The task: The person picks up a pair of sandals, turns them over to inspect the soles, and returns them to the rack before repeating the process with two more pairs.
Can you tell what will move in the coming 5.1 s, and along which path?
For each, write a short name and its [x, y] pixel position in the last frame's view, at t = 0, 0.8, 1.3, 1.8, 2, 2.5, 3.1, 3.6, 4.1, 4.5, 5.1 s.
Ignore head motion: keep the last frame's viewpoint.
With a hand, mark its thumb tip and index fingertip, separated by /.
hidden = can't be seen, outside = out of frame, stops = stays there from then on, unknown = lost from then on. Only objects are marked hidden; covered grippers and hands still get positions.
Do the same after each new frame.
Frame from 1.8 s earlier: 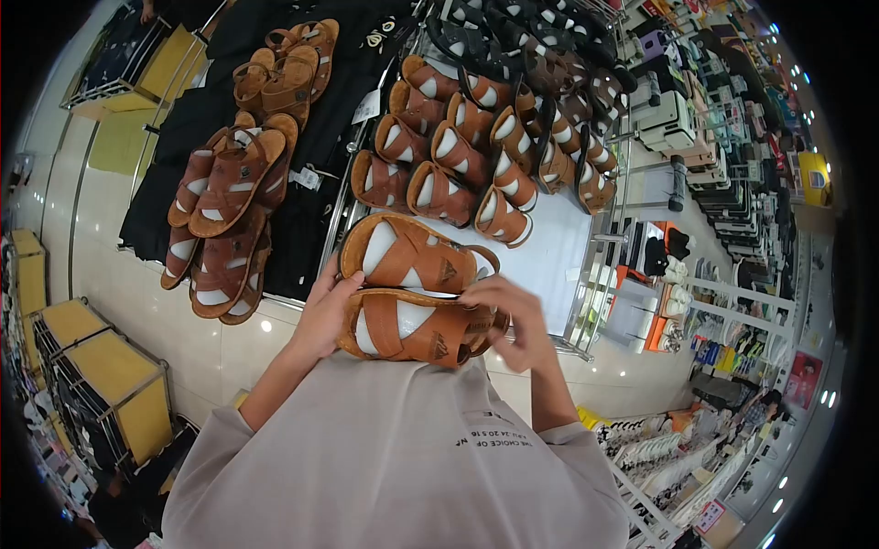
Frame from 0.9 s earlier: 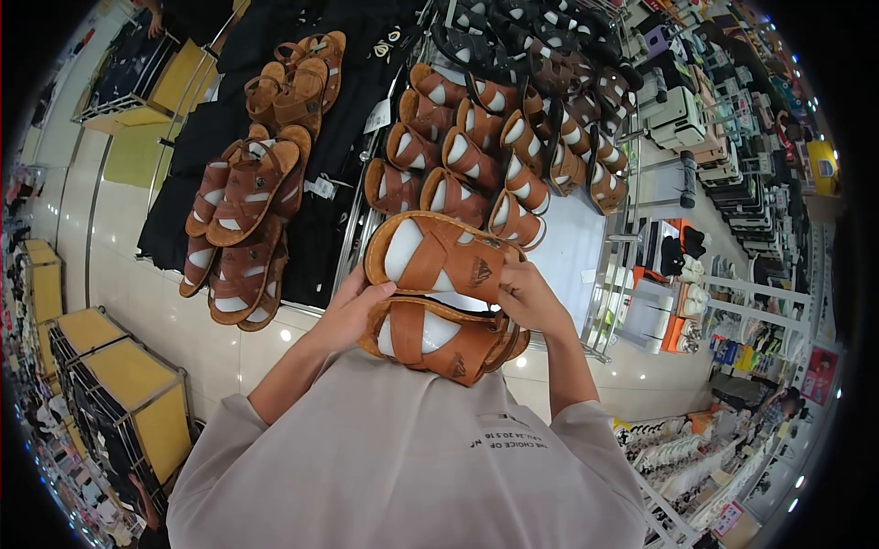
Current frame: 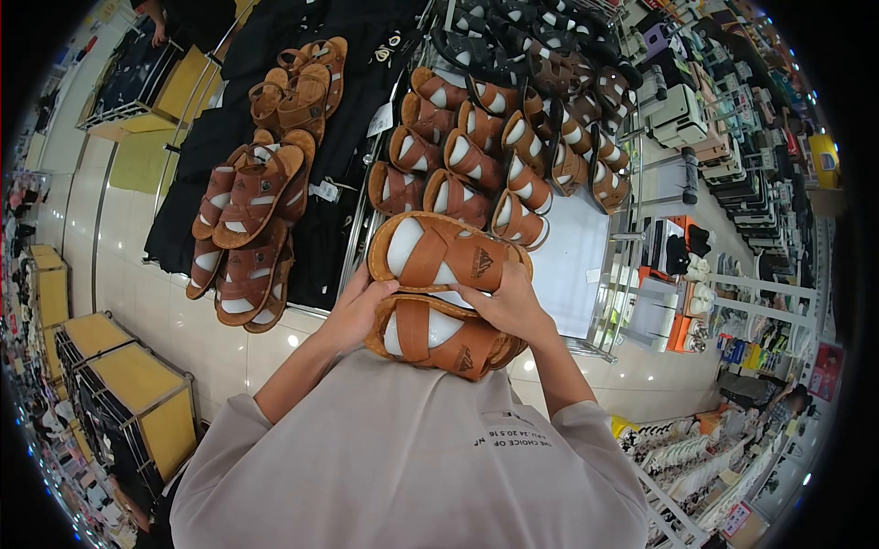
tan sandal pair with triangle logos: [444, 295] [443, 294] [444, 294] [428, 282] [360, 214] [242, 125] [258, 122] [263, 122] stops
left hand: [392, 280]/[392, 253] [391, 282]/[392, 251] [381, 259]/[393, 248] [361, 254]/[378, 253] [276, 219]/[297, 211] [199, 155]/[210, 145] [226, 145]/[232, 138] [225, 143]/[204, 167] [345, 251]/[350, 242] [384, 268]/[386, 261] [406, 268]/[408, 259]
right hand: [461, 289]/[461, 270] [452, 297]/[453, 265] [454, 297]/[452, 264] [465, 281]/[468, 252] [561, 239]/[559, 224] [507, 289]/[504, 284] [494, 289]/[491, 283] [500, 291]/[498, 285] [546, 228]/[563, 220] [531, 211]/[539, 205] [545, 215]/[538, 212]

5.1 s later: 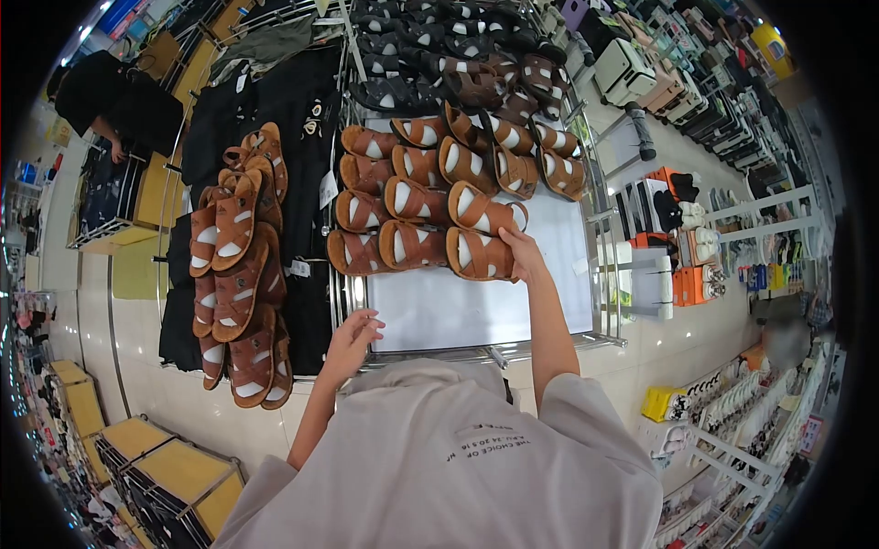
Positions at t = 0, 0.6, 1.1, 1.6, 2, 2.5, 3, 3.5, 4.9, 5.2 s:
tan sandal pair with ankle straps: [485, 235] [400, 294] [401, 326] [403, 356] [405, 354] [412, 346] [406, 344] [392, 343] [390, 349] [381, 353]
left hand: [374, 325]/[376, 315] [345, 289]/[356, 280] [316, 316]/[341, 306] [325, 341]/[335, 311] [332, 341]/[352, 317] [344, 337]/[359, 322] [343, 338]/[360, 322] [324, 340]/[340, 330] [325, 353]/[340, 330] [316, 364]/[327, 341]
right hand: [500, 230]/[495, 229] [429, 299]/[423, 290] [516, 301]/[512, 282] [451, 347]/[452, 306] [452, 354]/[453, 315] [474, 330]/[470, 300] [470, 399]/[459, 371] [467, 402]/[457, 374] [444, 386]/[442, 370] [436, 387]/[437, 373]

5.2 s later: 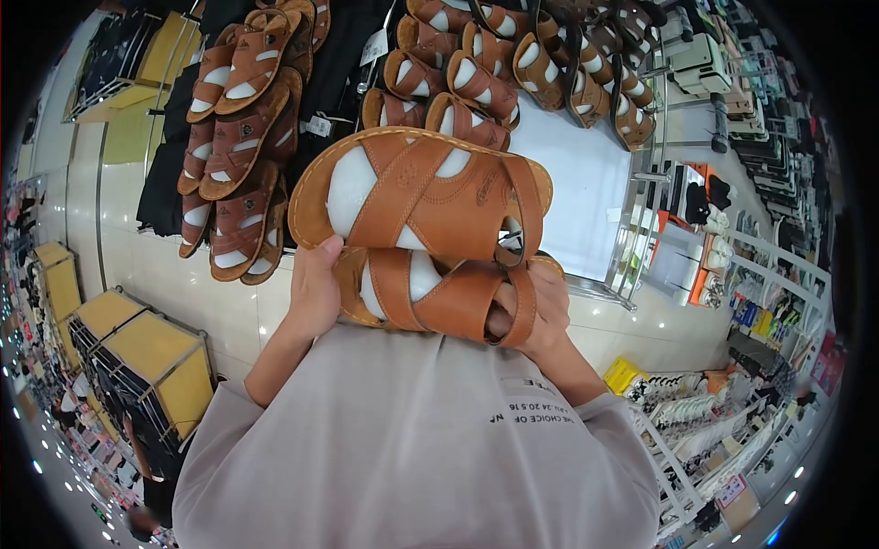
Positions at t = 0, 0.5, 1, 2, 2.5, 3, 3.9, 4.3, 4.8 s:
tan sandal pair with ankle straps: [429, 237] [430, 239] [411, 226] [430, 229] [431, 222] [430, 222] [436, 228] [431, 237] [426, 230]
left hand: [333, 235]/[352, 209] [337, 244]/[354, 210] [298, 225]/[321, 201] [347, 202]/[365, 195] [342, 198]/[360, 188] [346, 198]/[364, 187] [357, 201]/[377, 195] [352, 211]/[371, 205] [347, 213]/[363, 200]
right hand: [484, 296]/[496, 280] [489, 280]/[519, 258] [478, 280]/[513, 258] [479, 260]/[485, 224] [501, 257]/[516, 223] [487, 258]/[498, 234] [481, 307]/[482, 281] [464, 317]/[489, 308] [459, 305]/[474, 277]

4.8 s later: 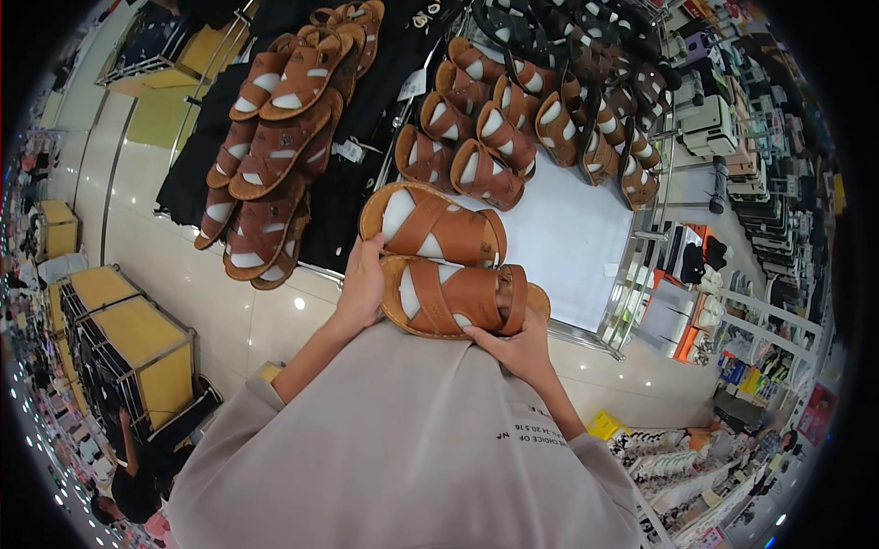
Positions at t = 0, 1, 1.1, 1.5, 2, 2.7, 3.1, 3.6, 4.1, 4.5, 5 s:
tan sandal pair with ankle straps: [446, 261] [450, 250] [452, 247] [456, 241] [372, 63] [330, 3] [333, 4] [326, 7] [308, 9] [299, 9] [269, 9]
left hand: [376, 235]/[390, 225] [372, 244]/[393, 235] [377, 244]/[395, 235] [387, 236]/[399, 227] [297, 90]/[307, 82] [295, 6]/[306, 8] [298, 12]/[309, 16] [282, 21]/[290, 30] [274, 22]/[272, 25] [257, 22]/[259, 29] [231, 18]/[236, 26]
right hand: [468, 330]/[484, 308] [470, 310]/[483, 286] [468, 312]/[482, 286] [465, 302]/[479, 277] [531, 245]/[547, 220] [525, 249]/[538, 233] [520, 251]/[531, 236] [517, 253]/[527, 241] [475, 253]/[483, 240] [432, 251]/[440, 239] [409, 248]/[416, 236]

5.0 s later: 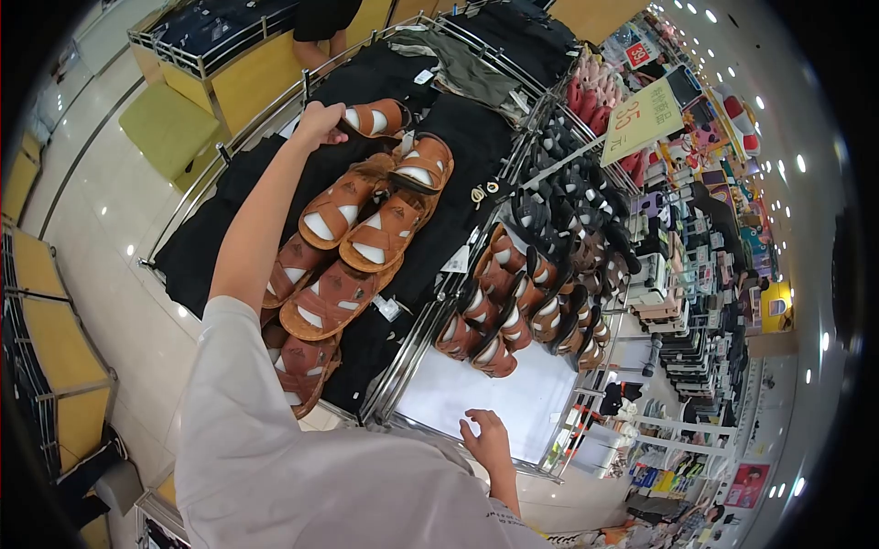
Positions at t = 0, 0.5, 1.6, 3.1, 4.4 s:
tan sandal pair with ankle straps: [400, 141] [404, 149] [417, 154] [429, 167] [429, 167]
reddish-brown sandal pair: [504, 342] [504, 342] [504, 342] [513, 362] [496, 426]
left hand: [345, 111]/[342, 122] [363, 123]/[361, 134] [405, 142]/[383, 152] [454, 390]/[452, 381] [456, 403]/[460, 391]
right hand: [464, 423]/[470, 415] [461, 423]/[467, 416] [467, 425]/[473, 417] [527, 374]/[524, 370] [535, 426]/[548, 405]

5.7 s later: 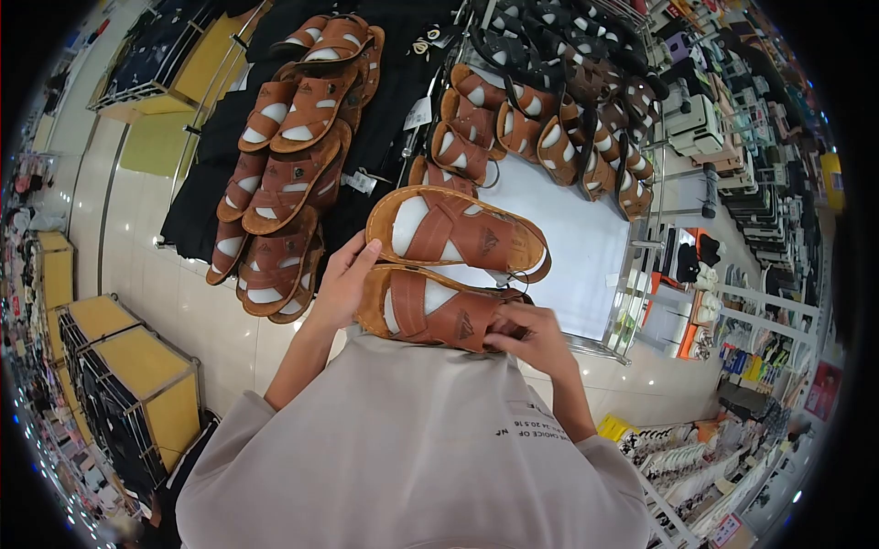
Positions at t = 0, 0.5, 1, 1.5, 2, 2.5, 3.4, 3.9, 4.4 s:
reddish-brown sandal pair: [450, 269] [446, 269] [442, 266] [445, 264] [450, 268] [455, 266] [432, 260] [292, 127] [267, 92]
left hand: [375, 242]/[392, 232] [377, 238]/[391, 232] [374, 235]/[390, 230] [378, 233]/[394, 227] [387, 233]/[402, 229] [387, 238]/[400, 227] [360, 240]/[376, 232] [219, 178]/[228, 165] [222, 145]/[235, 131]
right hand: [493, 341]/[495, 322] [481, 341]/[483, 325] [482, 337]/[479, 314] [488, 311]/[479, 282] [463, 306]/[459, 285] [466, 307]/[462, 288] [491, 289]/[489, 258] [508, 283]/[508, 271] [488, 291]/[488, 283]

